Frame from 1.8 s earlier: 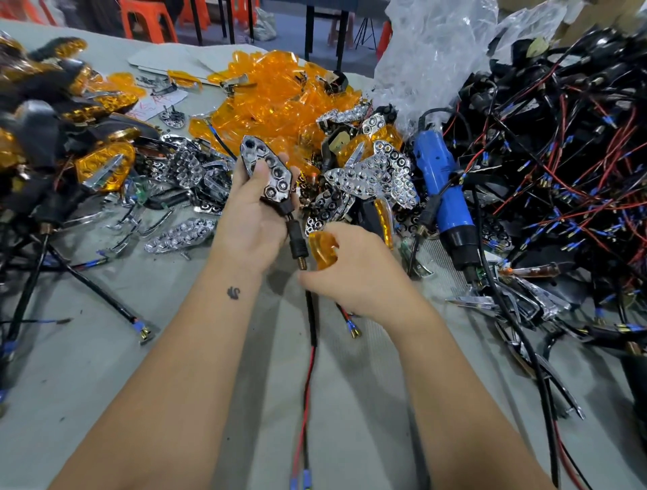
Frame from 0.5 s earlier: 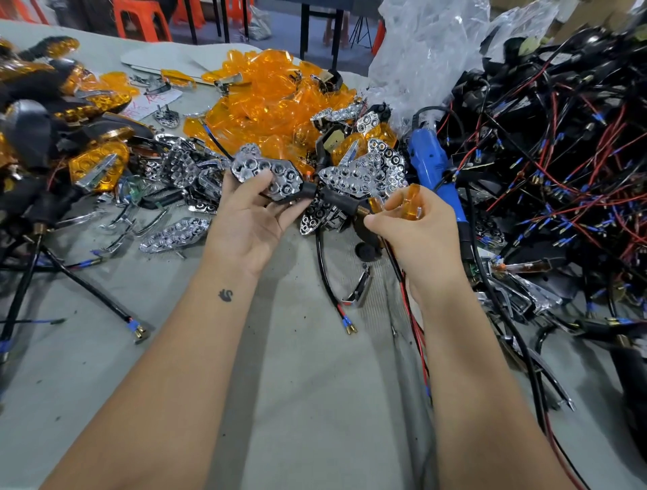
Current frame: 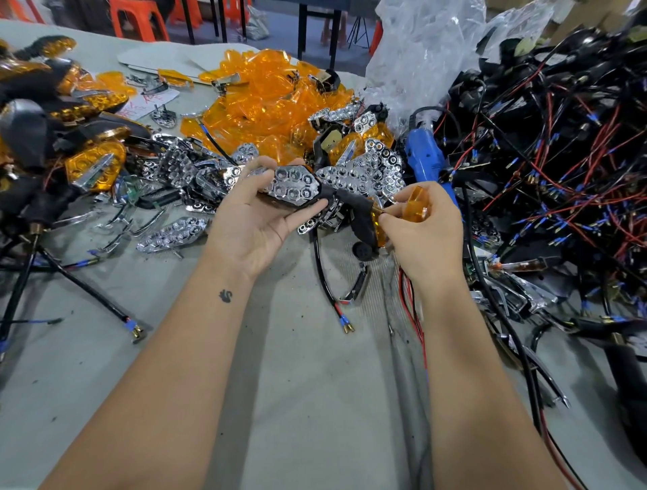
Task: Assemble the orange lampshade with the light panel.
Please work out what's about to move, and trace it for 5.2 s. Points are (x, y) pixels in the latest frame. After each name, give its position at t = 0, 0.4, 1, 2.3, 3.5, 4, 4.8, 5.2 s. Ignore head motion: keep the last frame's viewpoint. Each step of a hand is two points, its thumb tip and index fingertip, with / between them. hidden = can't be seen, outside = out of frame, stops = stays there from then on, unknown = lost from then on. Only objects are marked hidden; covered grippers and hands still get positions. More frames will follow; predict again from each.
black lamp housing with chrome light panel and cable: (288, 185) (296, 187) (274, 177) (266, 176) (273, 176) (282, 182) (279, 185) (277, 183)
orange lampshade: (416, 206) (433, 206) (391, 230) hidden (399, 282) stops
left hand: (285, 179)/(280, 170) (293, 180)/(296, 170) (266, 171)/(267, 165) (250, 167)/(258, 155) (262, 161)/(268, 144) (277, 174)/(277, 154) (288, 182)/(282, 160) (282, 182)/(276, 159)
right hand: (386, 218)/(395, 201) (395, 218)/(405, 196) (381, 199)/(395, 213) (369, 217)/(376, 218) (378, 210)/(375, 232) (389, 208)/(389, 208) (380, 209)/(377, 220) (374, 212)/(372, 214)

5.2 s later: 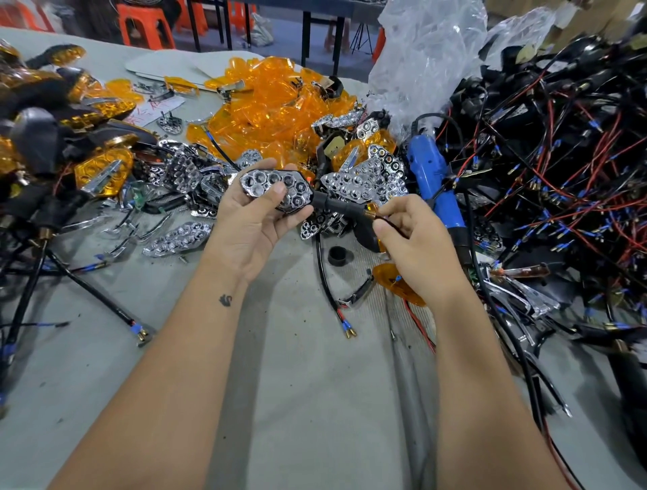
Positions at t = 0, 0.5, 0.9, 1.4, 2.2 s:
black lamp housing with chrome light panel and cable: (280, 189) (281, 189) (282, 192) (280, 196) (293, 193)
left hand: (285, 188)/(279, 166) (289, 188)/(283, 165) (295, 193)/(285, 168) (290, 187)/(280, 171) (281, 182)/(295, 165)
right hand: (376, 218)/(374, 219) (386, 212)/(378, 235) (375, 222)/(381, 220) (386, 204)/(385, 239) (387, 210)/(380, 211)

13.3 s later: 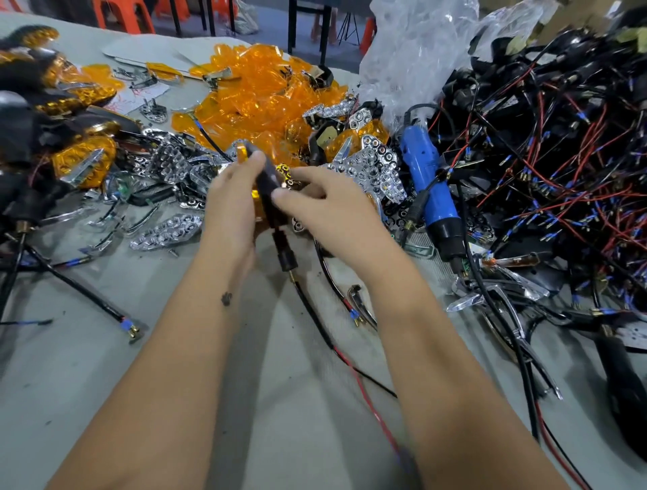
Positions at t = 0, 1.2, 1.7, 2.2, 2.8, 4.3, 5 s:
black lamp housing with chrome light panel and cable: (265, 187) (216, 186) (206, 174) (284, 217) (262, 196) (299, 209) (294, 207)
orange lampshade: (251, 187) hidden hidden hidden (247, 219) hidden hidden
left hand: (258, 154)/(270, 165) (190, 143)/(220, 164) (167, 134)/(193, 154) (300, 177)/(302, 209) (251, 154)/(285, 177) (288, 166)/(324, 193) (284, 167)/(319, 196)
right hand: (275, 188)/(285, 177) (316, 211)/(304, 208) (317, 179)/(319, 145) (328, 193)/(316, 200) (297, 218)/(293, 209) (313, 190)/(311, 182) (318, 193)/(307, 185)

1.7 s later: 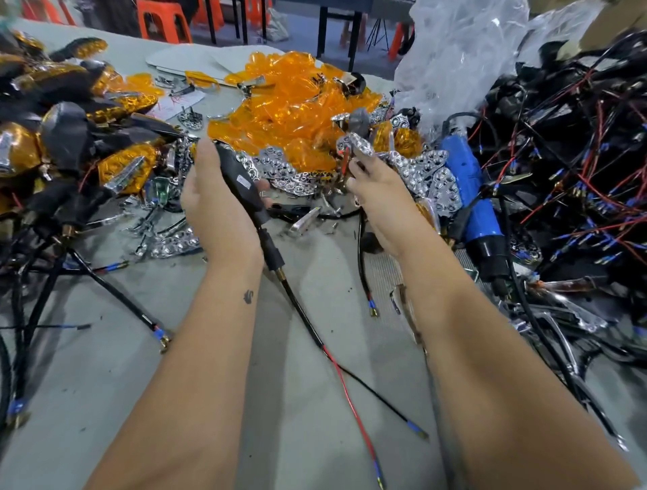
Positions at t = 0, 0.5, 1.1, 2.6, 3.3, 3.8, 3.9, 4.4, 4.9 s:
black lamp housing with chrome light panel and cable: (241, 184) (316, 229) (294, 207) (331, 221) (326, 219) (335, 219) stops
orange lampshade: hidden hidden (278, 229) hidden hidden (316, 229) (317, 228) (315, 226) (314, 221)
black lamp stem with red and black wires: (458, 224) (458, 224) (458, 224) (458, 224) (458, 224) (469, 237) (471, 240) (482, 253) (527, 216)
left hand: (206, 144)/(229, 164) (335, 188)/(334, 221) (286, 164)/(318, 188) (323, 177)/(358, 205) (318, 178)/(353, 208) (323, 176)/(353, 198) (327, 177)/(352, 194) (322, 175)/(345, 192) (326, 172)/(352, 196)
right hand: (350, 190)/(352, 154) (362, 205)/(349, 211) (328, 229)/(323, 219) (348, 203)/(347, 195) (353, 205)/(342, 197) (397, 187)/(381, 179) (405, 183)/(393, 170) (483, 209)/(495, 213) (464, 217)/(485, 189)

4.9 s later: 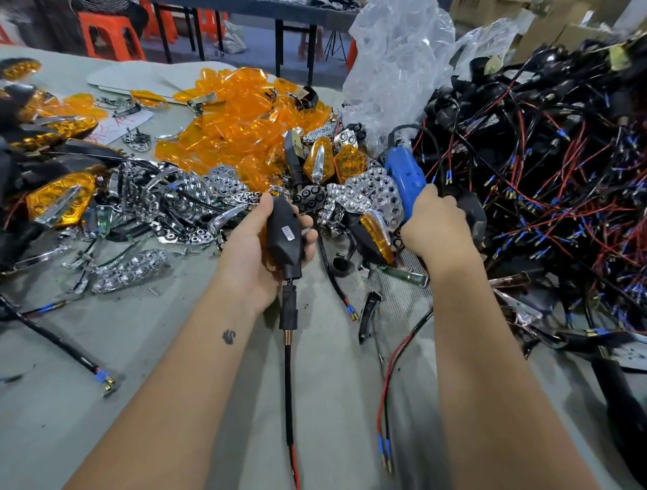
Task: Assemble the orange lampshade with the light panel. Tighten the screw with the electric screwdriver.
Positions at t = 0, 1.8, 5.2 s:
black lamp housing with chrome light panel and cable: (284, 235) (294, 239) (261, 224)
orange lampshade: (266, 240) (276, 224) (247, 236)
blue electric screwdriver: (410, 187) (464, 203) (438, 174)
left hand: (273, 192)/(302, 213) (318, 250)/(314, 209) (237, 193)/(260, 200)
right hand: (413, 224)/(430, 196) (444, 157)/(437, 172) (412, 143)/(414, 159)

